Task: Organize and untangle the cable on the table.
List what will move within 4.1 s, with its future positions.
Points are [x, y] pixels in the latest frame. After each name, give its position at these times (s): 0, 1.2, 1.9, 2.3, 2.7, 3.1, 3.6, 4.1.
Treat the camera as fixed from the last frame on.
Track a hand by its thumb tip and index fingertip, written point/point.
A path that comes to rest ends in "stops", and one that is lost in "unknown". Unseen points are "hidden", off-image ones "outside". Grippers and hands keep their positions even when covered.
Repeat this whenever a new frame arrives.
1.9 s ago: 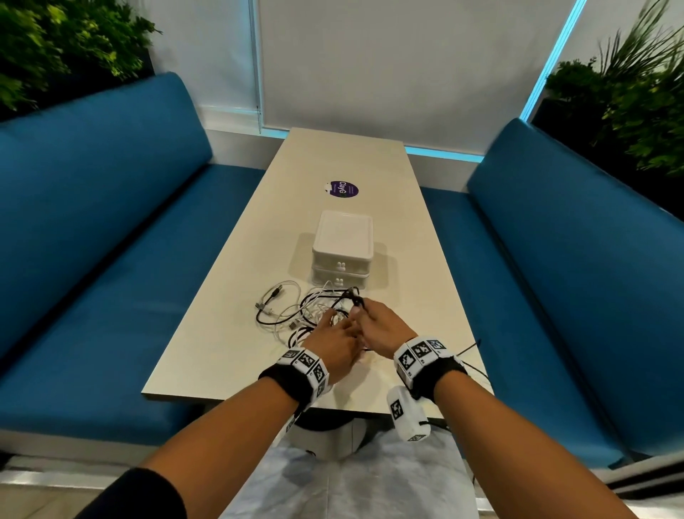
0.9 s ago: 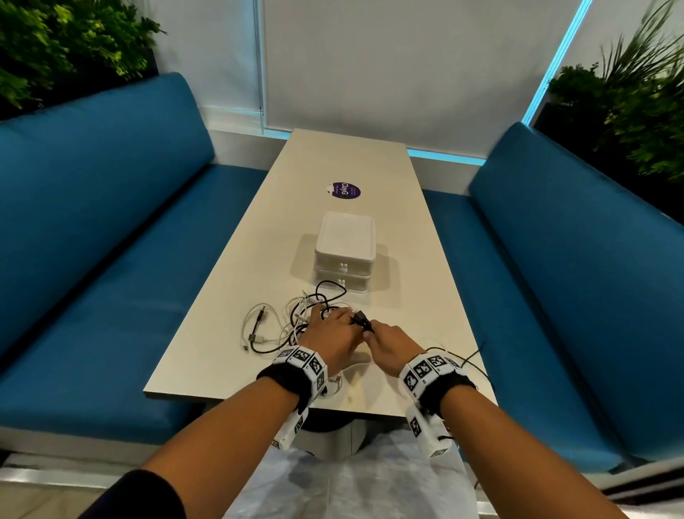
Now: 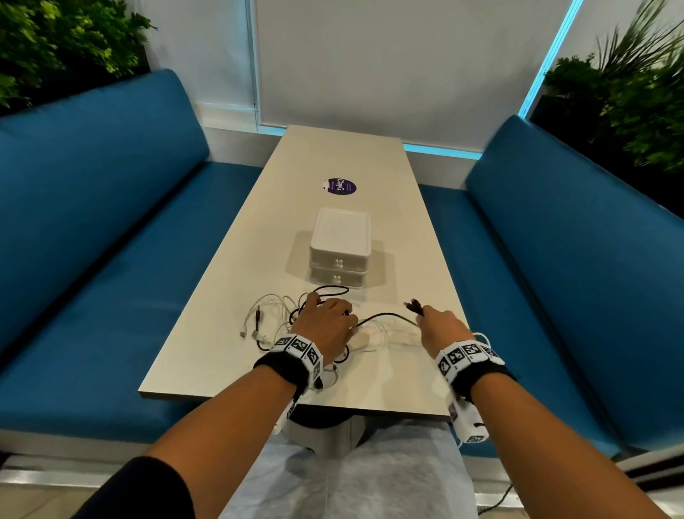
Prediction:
tangle of white and black cables: [297, 323] [302, 328] [312, 343] [319, 345] [322, 345] [324, 352] [340, 346] [341, 345]
bunch of mostly black USB cables: [416, 309] [404, 309] [373, 319] [408, 321] [364, 312] [360, 316] [385, 320] [374, 322]
left hand: [354, 326]/[352, 322] [349, 323]/[346, 319] [343, 324]/[343, 318] [345, 326]/[345, 320] [352, 324]/[350, 316] [344, 331]/[344, 322] [355, 309]/[342, 292] [338, 327]/[344, 312]
right hand: [421, 315]/[427, 321] [408, 314]/[415, 320] [372, 326]/[375, 334] [411, 326]/[414, 334] [364, 316]/[363, 315] [365, 325]/[363, 336] [382, 328]/[389, 336] [366, 332]/[375, 335]

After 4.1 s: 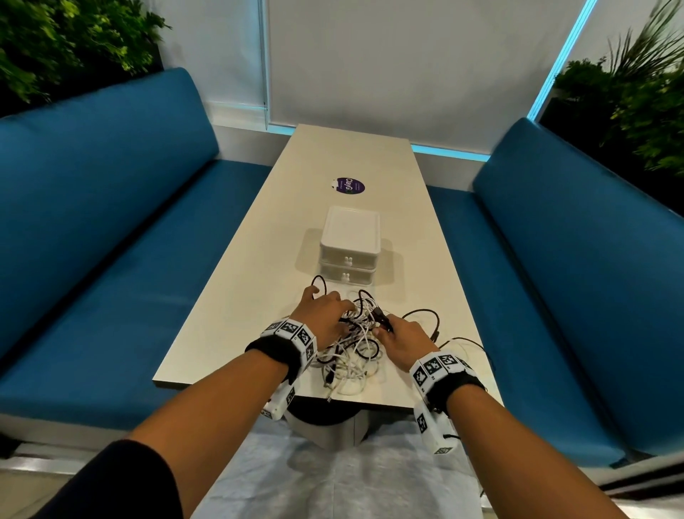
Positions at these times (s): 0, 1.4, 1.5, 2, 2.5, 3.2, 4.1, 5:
tangle of white and black cables: [349, 340] [352, 336] [351, 338] [348, 335] [353, 334] [354, 325] [322, 308] [315, 307]
bunch of mostly black USB cables: [383, 319] [390, 312] [391, 315] [390, 313] [393, 310] [391, 308] [391, 299] [397, 317]
left hand: [347, 323]/[353, 308] [351, 308]/[339, 296] [357, 308]/[337, 303] [339, 303]/[337, 305] [339, 296]/[335, 297] [332, 285]/[334, 281] [389, 314]/[378, 291] [370, 324]/[366, 327]
right hand: [375, 328]/[383, 331] [385, 319]/[394, 325] [386, 321]/[396, 326] [387, 320]/[398, 327] [391, 317]/[401, 324] [387, 313]/[397, 320] [390, 310]/[392, 316] [405, 323]/[410, 325]

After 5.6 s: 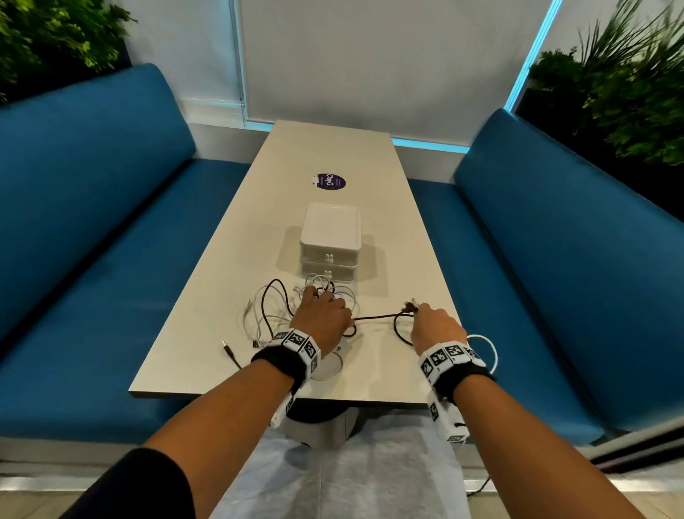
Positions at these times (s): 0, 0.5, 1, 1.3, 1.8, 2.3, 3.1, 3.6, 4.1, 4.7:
tangle of white and black cables: [299, 314] [297, 316] [301, 315] [307, 317] [311, 327] [311, 323] [323, 327] [329, 326] [339, 327] [338, 332]
bunch of mostly black USB cables: [410, 310] [366, 316] [373, 320] [391, 316] [426, 317] [399, 303] [385, 307] [408, 308] [380, 306] [382, 312]
left hand: [349, 318]/[343, 319] [338, 325]/[352, 317] [349, 327]/[342, 335] [346, 326]/[340, 325] [341, 319]/[331, 322] [351, 323]/[347, 321] [342, 322]/[351, 311] [336, 331]/[349, 301] [358, 339]/[352, 307] [329, 317]/[333, 305]
right hand: [424, 319]/[423, 319] [368, 323]/[360, 322] [373, 322]/[379, 324] [398, 318]/[403, 318] [437, 324]/[437, 326] [402, 309]/[421, 288] [384, 314]/[384, 322] [410, 311]/[413, 320] [386, 313]/[382, 300] [371, 322]/[383, 327]

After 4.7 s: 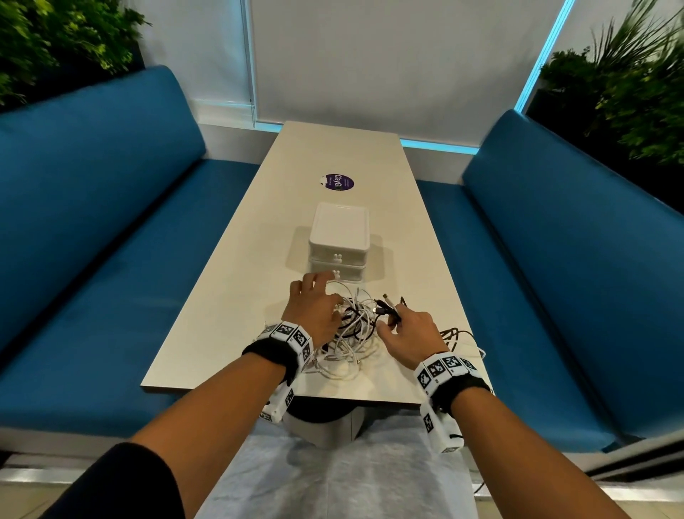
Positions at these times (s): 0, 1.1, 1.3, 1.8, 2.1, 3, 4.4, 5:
tangle of white and black cables: [345, 332] [349, 337] [351, 334] [347, 336] [348, 331] [341, 334] [338, 321] [316, 308]
bunch of mostly black USB cables: [390, 312] [392, 315] [391, 311] [394, 312] [394, 310] [393, 308] [404, 312] [409, 316]
left hand: [337, 317]/[341, 305] [348, 314]/[349, 311] [349, 302]/[345, 303] [340, 299]/[342, 302] [340, 295]/[340, 291] [316, 303]/[321, 269] [316, 266]/[324, 259] [392, 329]/[389, 322]
right hand: [379, 322]/[391, 328] [384, 325]/[394, 329] [384, 318]/[395, 323] [387, 317]/[400, 323] [386, 314]/[400, 321] [385, 311]/[399, 318] [398, 319]/[412, 323] [401, 323]/[412, 326]

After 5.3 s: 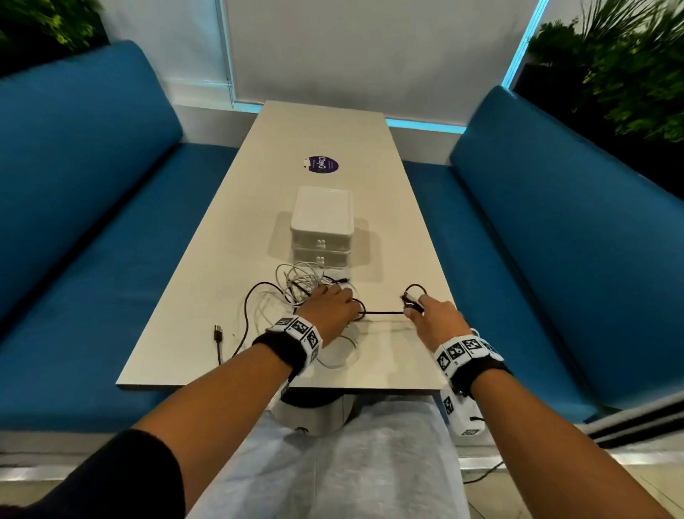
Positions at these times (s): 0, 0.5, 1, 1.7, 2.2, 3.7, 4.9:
tangle of white and black cables: [301, 300] [300, 297] [306, 302] [313, 309] [312, 310] [305, 302] [290, 301]
bunch of mostly black USB cables: [413, 304] [403, 281] [387, 303] [411, 288] [370, 300] [425, 290] [364, 301]
left hand: [345, 312]/[353, 308] [343, 311]/[351, 309] [349, 307]/[346, 305] [332, 301]/[345, 299] [347, 301]/[341, 298] [324, 314]/[325, 305] [331, 315]/[326, 300]
right hand: [409, 307]/[422, 314] [404, 287]/[404, 291] [395, 309]/[396, 312] [420, 297]/[420, 299] [375, 306]/[375, 311] [431, 305]/[423, 312] [353, 314]/[353, 310]

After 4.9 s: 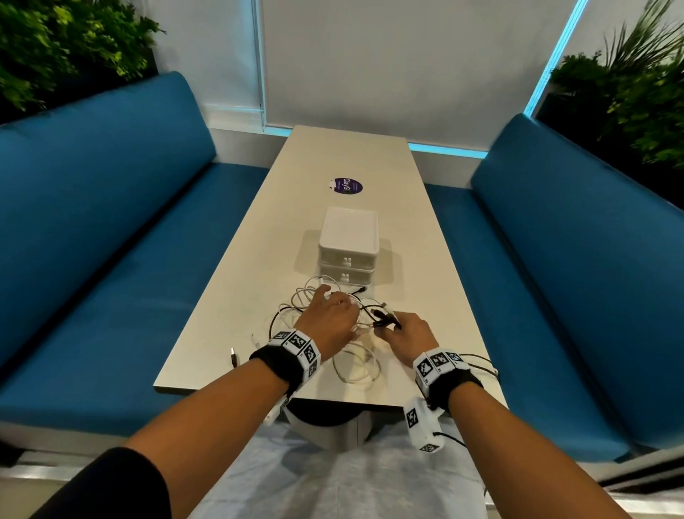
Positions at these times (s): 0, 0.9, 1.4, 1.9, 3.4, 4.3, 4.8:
bunch of mostly black USB cables: [388, 319] [396, 302] [406, 299] [422, 305] [415, 300] [457, 324] [395, 326]
left hand: [356, 331]/[351, 316] [372, 306]/[368, 314] [380, 334]/[380, 337] [378, 342]/[374, 346] [371, 321]/[373, 327] [374, 328]/[372, 333] [377, 328]/[373, 337]
right hand: [377, 331]/[377, 328] [385, 302]/[382, 310] [393, 306]/[389, 299] [421, 311]/[409, 327] [413, 312]/[413, 317] [459, 329]/[464, 337] [393, 335]/[390, 343]

